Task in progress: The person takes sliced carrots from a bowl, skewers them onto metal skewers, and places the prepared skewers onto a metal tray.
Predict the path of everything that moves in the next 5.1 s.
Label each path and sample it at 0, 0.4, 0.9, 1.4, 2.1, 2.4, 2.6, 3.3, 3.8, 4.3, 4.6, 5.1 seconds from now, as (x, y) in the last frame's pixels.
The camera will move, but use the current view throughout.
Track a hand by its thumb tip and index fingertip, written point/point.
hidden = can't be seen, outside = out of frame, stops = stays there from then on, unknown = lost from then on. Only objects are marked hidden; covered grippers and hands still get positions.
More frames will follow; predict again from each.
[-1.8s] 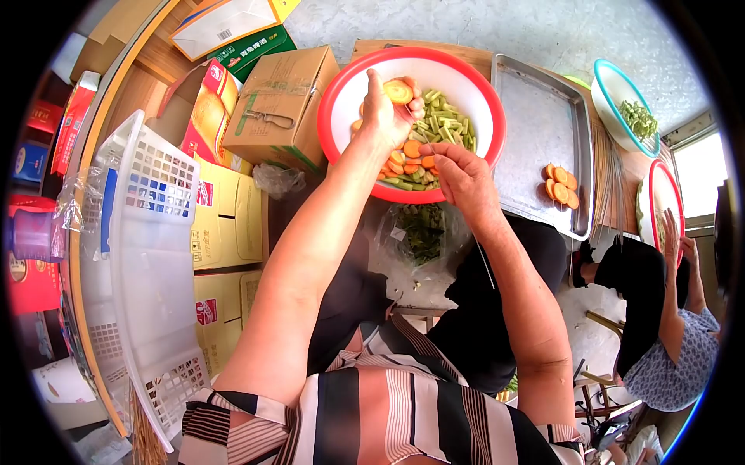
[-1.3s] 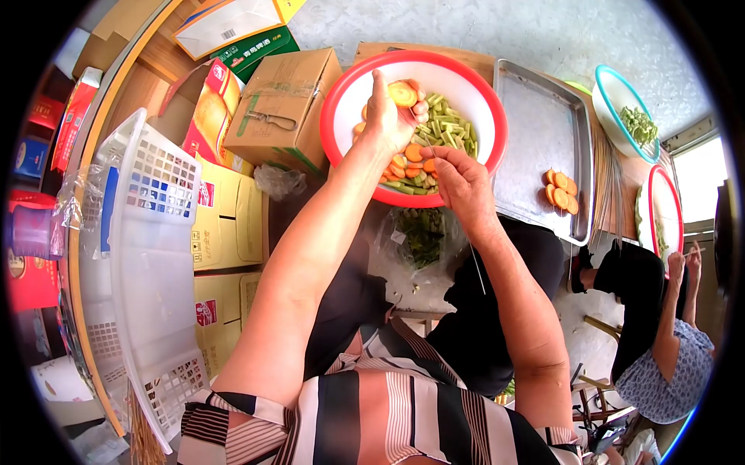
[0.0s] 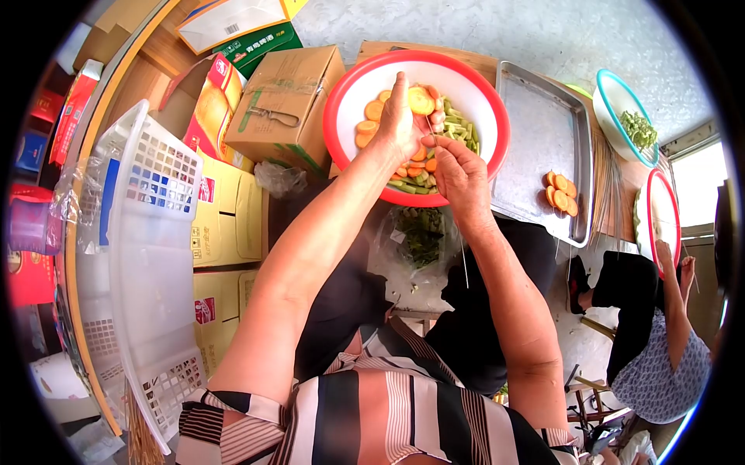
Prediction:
thin metal skewer: (443, 172) (441, 164) (446, 166) (490, 163) (501, 171) (499, 170) (499, 170) (503, 170) (503, 156) (509, 166) (504, 175) (490, 176)
carrot slice with pale core: (420, 101) (429, 109) (435, 114) (486, 106) (495, 114) (492, 114) (493, 114) (498, 113) (497, 105) (503, 109) (497, 117) (480, 125)
round carrot slice: hidden hidden hidden hidden hidden hidden hidden hidden hidden (383, 142) (390, 151) (401, 123)
left hand: (399, 72)/(435, 97) (405, 79)/(444, 106) (410, 85)/(444, 107) (369, 72)/(387, 82) (380, 148)/(383, 143) (403, 153)/(402, 149) (404, 148)/(403, 144) (376, 127)/(379, 116) (398, 105)/(397, 94) (404, 137)/(394, 132) (409, 140)/(404, 136) (406, 116)/(411, 102)
right hand: (439, 148)/(424, 145) (439, 140)/(425, 138) (443, 143)/(431, 144) (491, 131)/(476, 130) (501, 140)/(487, 140) (499, 140)/(486, 140) (498, 140)/(485, 139) (503, 140)/(489, 140) (504, 131)/(490, 132) (508, 136)/(495, 136) (501, 143)/(489, 143) (488, 148)/(474, 152)

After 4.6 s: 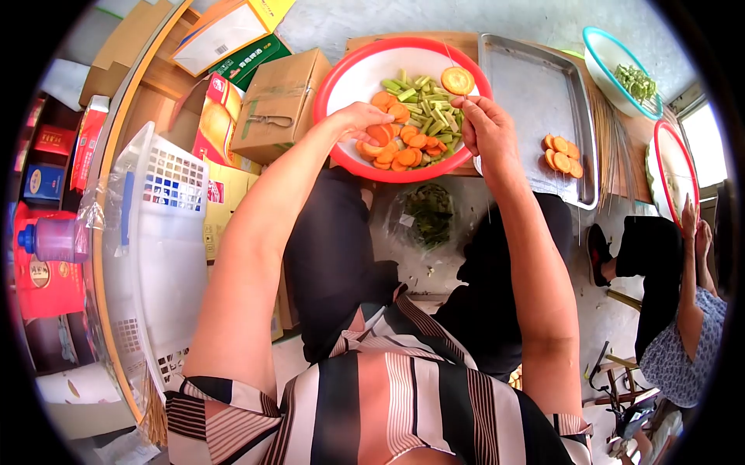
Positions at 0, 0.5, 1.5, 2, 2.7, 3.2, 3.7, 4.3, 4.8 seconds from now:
thin metal skewer: (476, 135) (463, 138) (434, 132) (420, 151) (415, 159) stops
carrot slice with pale core: (458, 80) (443, 91) (413, 85) (395, 104) (388, 121) (388, 122) (389, 122) (391, 120) (387, 115)
round carrot slice: (377, 135) (377, 106) (382, 87) (354, 86) (352, 83) (353, 83) stops
left hand: (392, 122)/(389, 119) (379, 98)/(384, 85) (362, 77)/(377, 71) (332, 79)/(348, 66) (330, 74)/(350, 65) (332, 73)/(351, 64) (338, 72)/(354, 63) (340, 73)/(360, 64) (339, 70)/(360, 61)
right hand: (467, 104)/(456, 106) (455, 112)/(444, 118) (430, 108)/(416, 113) (415, 123)/(403, 131) (406, 139)/(397, 146) (407, 141)/(398, 149) (408, 141)/(399, 150) (407, 141)/(403, 146) (407, 132)/(395, 141)

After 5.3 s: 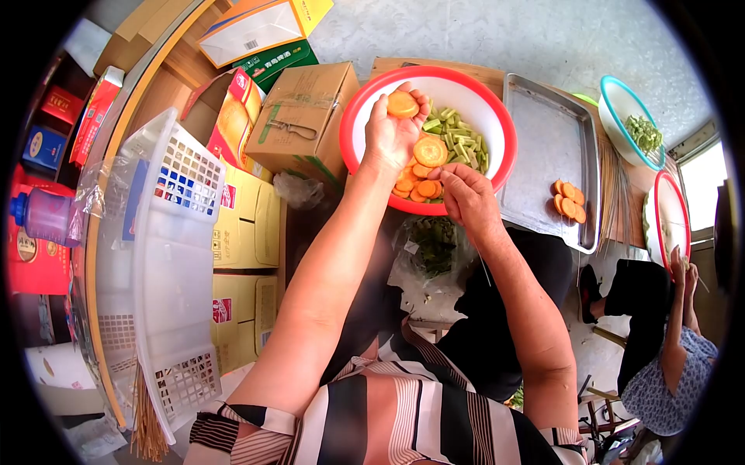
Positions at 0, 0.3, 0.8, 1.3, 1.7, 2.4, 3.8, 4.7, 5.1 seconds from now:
thin metal skewer: (449, 194) (449, 194) (446, 188) (443, 183) (450, 176) (580, 231) (577, 240) stops
carrot slice with pale core: (431, 151) (430, 148) (429, 143) (425, 137) (425, 126) (582, 200) (581, 210) stops
round carrot slice: (403, 105) (407, 107) (411, 110) (414, 110) (411, 100) (579, 185) (578, 194) stops
left hand: (384, 92)/(409, 86) (389, 94)/(415, 88) (395, 99)/(421, 94) (394, 96)/(423, 94) (376, 92)/(406, 91) (398, 96)/(422, 100) (438, 100)/(457, 107) (445, 100)/(462, 108) (445, 104)/(461, 112)
right hand: (445, 172)/(433, 178) (445, 169)/(432, 175) (442, 165)/(430, 173) (439, 159)/(427, 165) (449, 161)/(445, 165) (583, 220)/(580, 222) (608, 241)/(606, 236) (606, 241)/(610, 244) (605, 245)/(606, 246)

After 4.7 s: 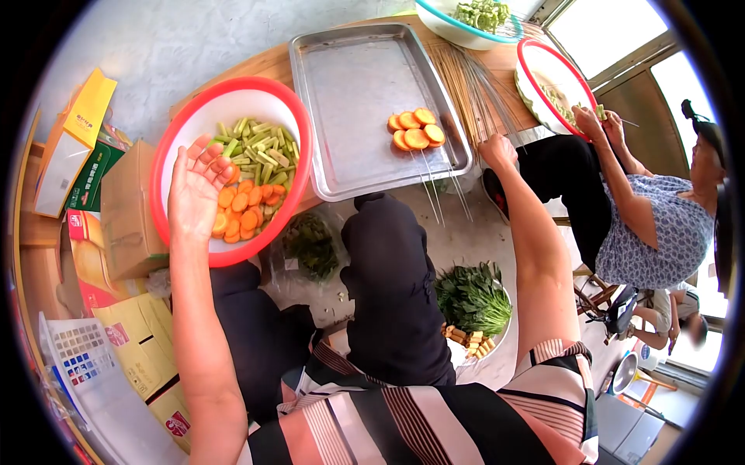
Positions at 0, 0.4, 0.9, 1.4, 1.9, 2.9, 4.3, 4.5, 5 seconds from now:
thin metal skewer: hidden hidden (495, 126) (416, 166) (234, 276) (260, 204) hidden (237, 253) (237, 251)
thick carrot slice with yellow core: hidden hidden hidden hidden hidden (214, 197) (172, 172) (170, 173) (166, 179)
left hand: (182, 150)/(208, 139) (184, 153)/(210, 143) (188, 149)/(214, 140) (169, 157)/(198, 147) (176, 182)/(188, 178) (222, 201)/(219, 192) (155, 175)/(173, 157) (156, 176)/(173, 155) (155, 179)/(165, 162)
right hand: (485, 145)/(492, 144) (487, 148)/(489, 149) (486, 146)/(489, 148) (335, 208)/(351, 228) (206, 258)/(210, 263) (243, 181)/(232, 191) unknown

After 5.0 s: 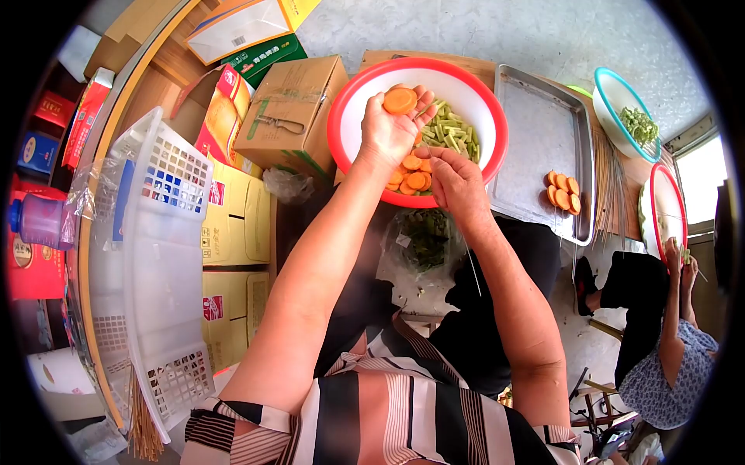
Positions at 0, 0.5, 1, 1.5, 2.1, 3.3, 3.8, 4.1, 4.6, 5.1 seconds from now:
thin metal skewer: (442, 193) (437, 194) (437, 194) (436, 194) (436, 191) (438, 172) (442, 166) (466, 164) (488, 170) (496, 174)
thick carrot slice with yellow core: (400, 100) (391, 102) (394, 102) (395, 102) (401, 103) (424, 110) (430, 116) (454, 112) (480, 117) (486, 120)
left hand: (389, 93)/(409, 88) (371, 90)/(401, 87) (374, 91)/(405, 88) (377, 90)/(408, 87) (384, 91)/(415, 88) (406, 97)/(442, 97) (414, 102)/(448, 103) (364, 87)/(392, 90) (390, 118)/(394, 120) (382, 165)/(380, 159)
right hand: (436, 159)/(420, 157) (430, 163)/(414, 162) (429, 161)/(413, 161) (430, 162)/(413, 161) (430, 159)/(413, 158) (433, 140)/(420, 143) (437, 136)/(428, 142) (461, 135)/(451, 141) (486, 140)/(475, 144) (492, 145)/(482, 150)

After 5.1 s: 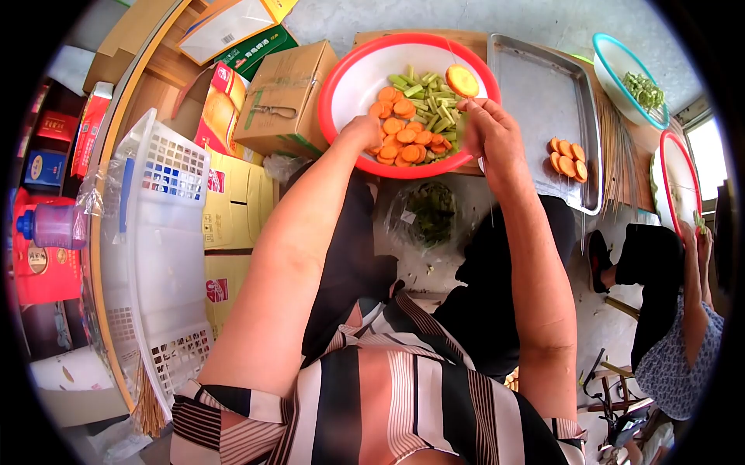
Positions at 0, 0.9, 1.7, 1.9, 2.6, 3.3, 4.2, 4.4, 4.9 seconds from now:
thin metal skewer: (480, 135) (427, 152) (423, 156) (421, 157) (412, 152) (412, 139) (408, 140) stops
thick carrot slice with yellow core: (462, 80) (404, 109) (398, 113) (397, 113) (388, 109) (391, 96) (386, 99) (383, 99) (379, 100)
round carrot slice: hidden (372, 71) (365, 70) (363, 69) (359, 62) (376, 68) (367, 72) (364, 72) (359, 73)
left hand: (376, 141)/(375, 136) (354, 63)/(382, 66) (348, 62)/(376, 60) (345, 63)/(377, 57) (341, 59)/(371, 46) (360, 60)/(393, 51) (347, 69)/(382, 61) (345, 70)/(381, 61) (332, 70)/(375, 63)
right hand: (472, 105)/(463, 111) (419, 126)/(412, 137) (414, 130)/(407, 141) (411, 131)/(405, 141) (403, 130)/(396, 140) (401, 118)/(397, 126) (398, 126)/(392, 133) (395, 125)/(389, 130) (391, 126)/(388, 131)

